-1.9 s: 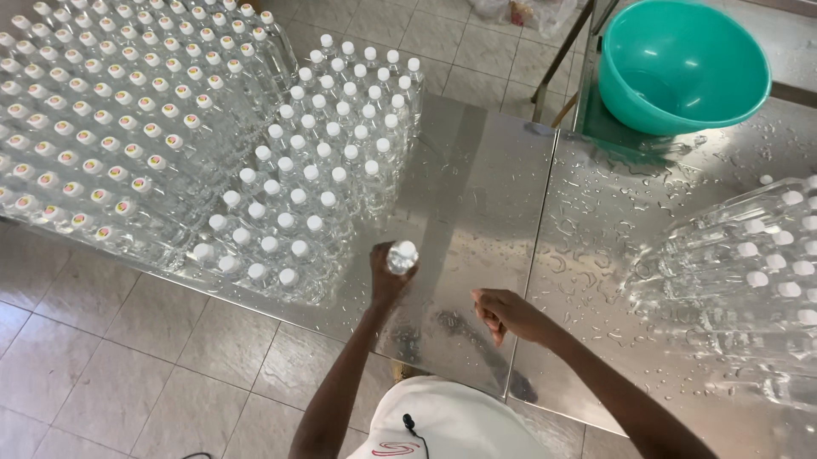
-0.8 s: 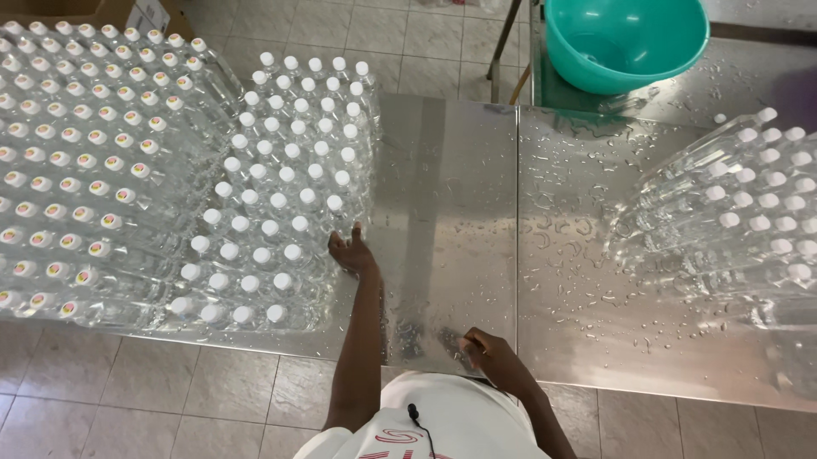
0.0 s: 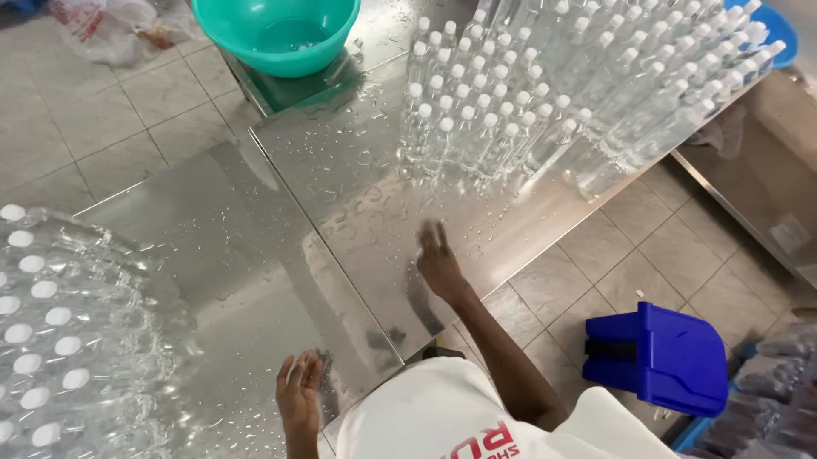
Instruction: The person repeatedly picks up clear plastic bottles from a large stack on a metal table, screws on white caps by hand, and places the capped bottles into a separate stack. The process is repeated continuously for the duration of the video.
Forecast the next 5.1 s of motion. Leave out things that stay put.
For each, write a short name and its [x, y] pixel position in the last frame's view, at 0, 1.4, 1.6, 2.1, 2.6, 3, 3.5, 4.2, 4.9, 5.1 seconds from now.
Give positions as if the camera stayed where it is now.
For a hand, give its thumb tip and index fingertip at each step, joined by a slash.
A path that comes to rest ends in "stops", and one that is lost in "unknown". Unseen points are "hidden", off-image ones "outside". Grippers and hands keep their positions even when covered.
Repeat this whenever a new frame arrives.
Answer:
clear plastic bottle with white cap: [498, 153] [439, 248] [405, 271] [396, 287] [385, 276] [392, 258] [397, 259] [397, 301] [386, 309] [386, 322]
left hand: [301, 364]/[292, 356] [416, 252]/[420, 254] [394, 262]/[403, 268] [406, 276]/[407, 285] [409, 288]/[387, 263] [414, 285]/[387, 243] [422, 291]/[393, 251] [416, 328]/[401, 290] [408, 327]/[390, 297] [405, 330]/[401, 300]
right hand: [398, 266]/[401, 237] [426, 258]/[427, 249] [426, 271]/[418, 257] [443, 270]/[438, 266] [427, 269]/[421, 258] [424, 230]/[408, 210] [440, 237]/[417, 223] [425, 283]/[424, 268] [407, 266]/[426, 277] [415, 279]/[426, 272]

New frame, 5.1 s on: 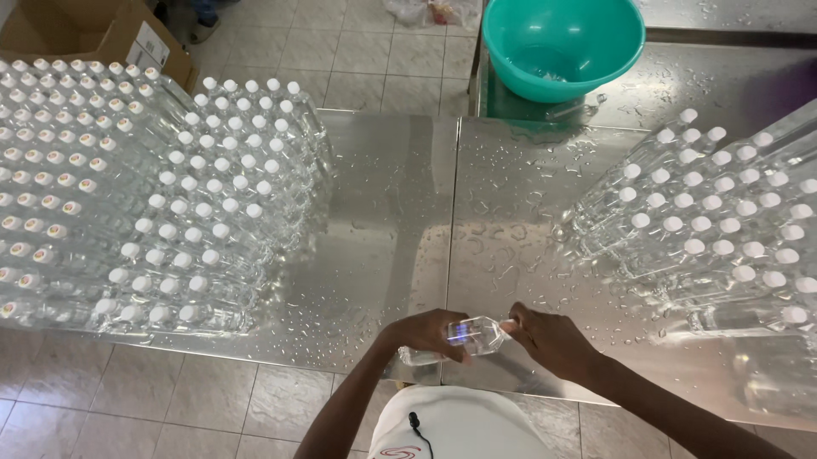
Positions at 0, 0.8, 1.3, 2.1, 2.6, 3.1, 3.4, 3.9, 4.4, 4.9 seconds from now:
clear plastic bottle with white cap: [457, 339] [454, 348] [422, 310] [279, 264] [267, 251] stops
clear plastic bottle with white cap: [729, 319] [729, 319] [729, 319] [729, 319] [729, 319] [729, 319] [729, 319] [737, 318] [518, 331] [493, 326]
left hand: [467, 359]/[480, 334] [464, 365]/[471, 353] [437, 326]/[428, 291] [302, 255]/[270, 262] [294, 259]/[288, 271] [401, 305]/[390, 298] [440, 313]/[426, 305] [495, 327]/[482, 315] [523, 323]/[519, 320] [502, 310]/[506, 321]
right hand: [505, 327]/[519, 329] [502, 328]/[523, 352] [492, 301]/[496, 340] [457, 330]/[461, 354] [455, 348]/[461, 370] [569, 297]/[587, 279] [713, 336]/[748, 339] [712, 308]/[745, 327] [517, 338]/[530, 335] [533, 343]/[530, 329]

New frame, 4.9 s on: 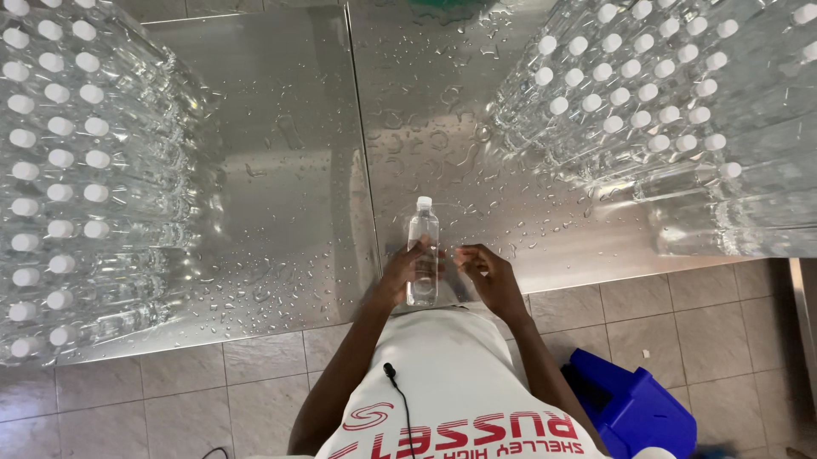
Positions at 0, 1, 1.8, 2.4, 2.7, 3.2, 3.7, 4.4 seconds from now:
clear plastic bottle with white cap: [423, 252] [449, 219] [427, 249] [436, 239] [439, 249] [410, 248] [394, 272] [362, 300]
left hand: [427, 236]/[436, 243] [467, 254]/[449, 196] [439, 233]/[438, 244] [452, 268]/[439, 226] [451, 282]/[440, 229] [424, 264]/[417, 225] [414, 286]/[401, 243] [361, 331]/[359, 284]
right hand: [461, 265]/[457, 250] [485, 253]/[476, 242] [485, 258]/[477, 248] [491, 230]/[484, 207] [479, 245]/[473, 218] [460, 224]/[484, 251] [450, 264]/[440, 243] [400, 281]/[398, 260]

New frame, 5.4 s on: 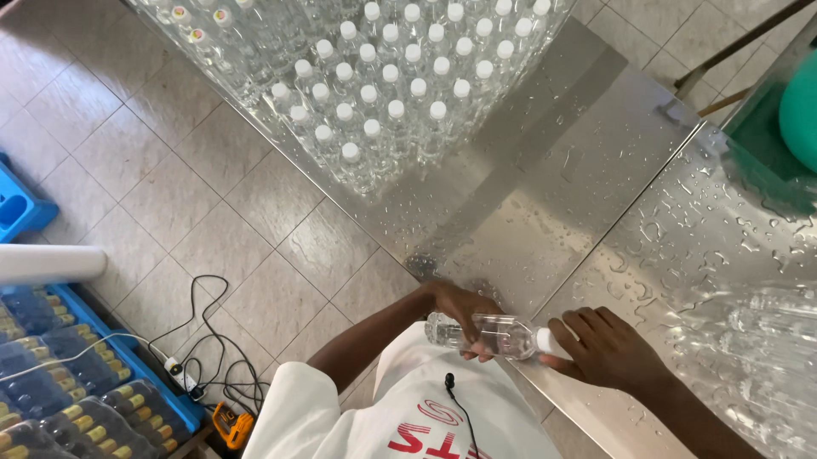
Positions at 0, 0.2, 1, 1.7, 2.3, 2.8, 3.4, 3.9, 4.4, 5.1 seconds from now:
clear plastic bottle with white cap: [492, 335] [483, 352] [494, 284] [420, 174] [415, 158] stops
clear plastic bottle with white cap: [781, 362] [781, 362] [781, 362] [781, 362] [781, 362] [781, 362] [763, 351] [655, 366] [632, 369] [616, 362]
left hand: [477, 352]/[499, 356] [469, 363]/[492, 369] [494, 295]/[510, 269] [440, 180]/[405, 157] [421, 170]/[394, 163] [484, 239]/[462, 216] [585, 323]/[572, 295] [666, 359]/[647, 352] [639, 362]/[627, 359] [624, 365]/[616, 358]
right hand: [543, 359]/[555, 326] [534, 384]/[547, 356] [549, 283]/[555, 317] [560, 315]/[559, 341] [580, 352]/[573, 373] [721, 371]/[751, 377] [743, 334]/[762, 363] [652, 386]/[646, 380] [681, 405]/[670, 393] [679, 382]/[670, 370]

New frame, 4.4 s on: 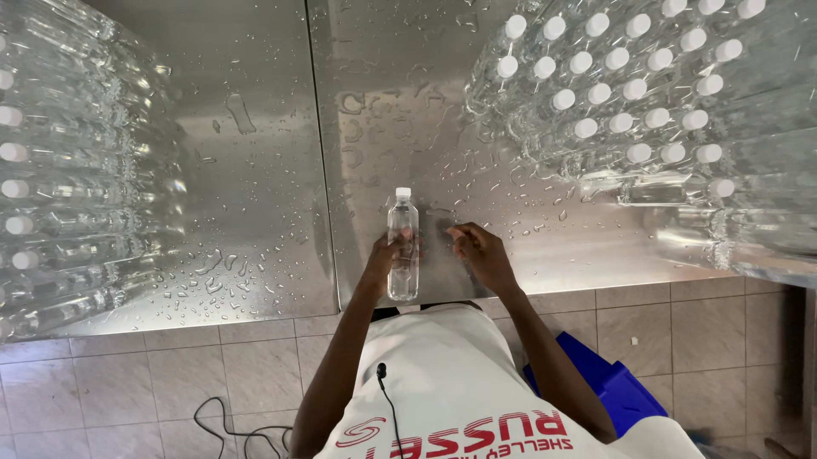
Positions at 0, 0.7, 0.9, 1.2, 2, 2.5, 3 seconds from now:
clear plastic bottle with white cap: [403, 246] [383, 256] [374, 261] [336, 257] [256, 263] [269, 275] [256, 290]
left hand: [410, 231]/[413, 231] [397, 248]/[397, 243] [386, 259]/[387, 243] [351, 285]/[342, 228] [268, 257]/[267, 243] [274, 262]/[282, 257] [278, 317]/[266, 266]
right hand: [456, 237]/[449, 232] [428, 230]/[422, 222] [411, 234]/[405, 226] [378, 242]/[372, 235] [260, 292]/[250, 275] [285, 297]/[282, 291] [263, 304]/[247, 281]

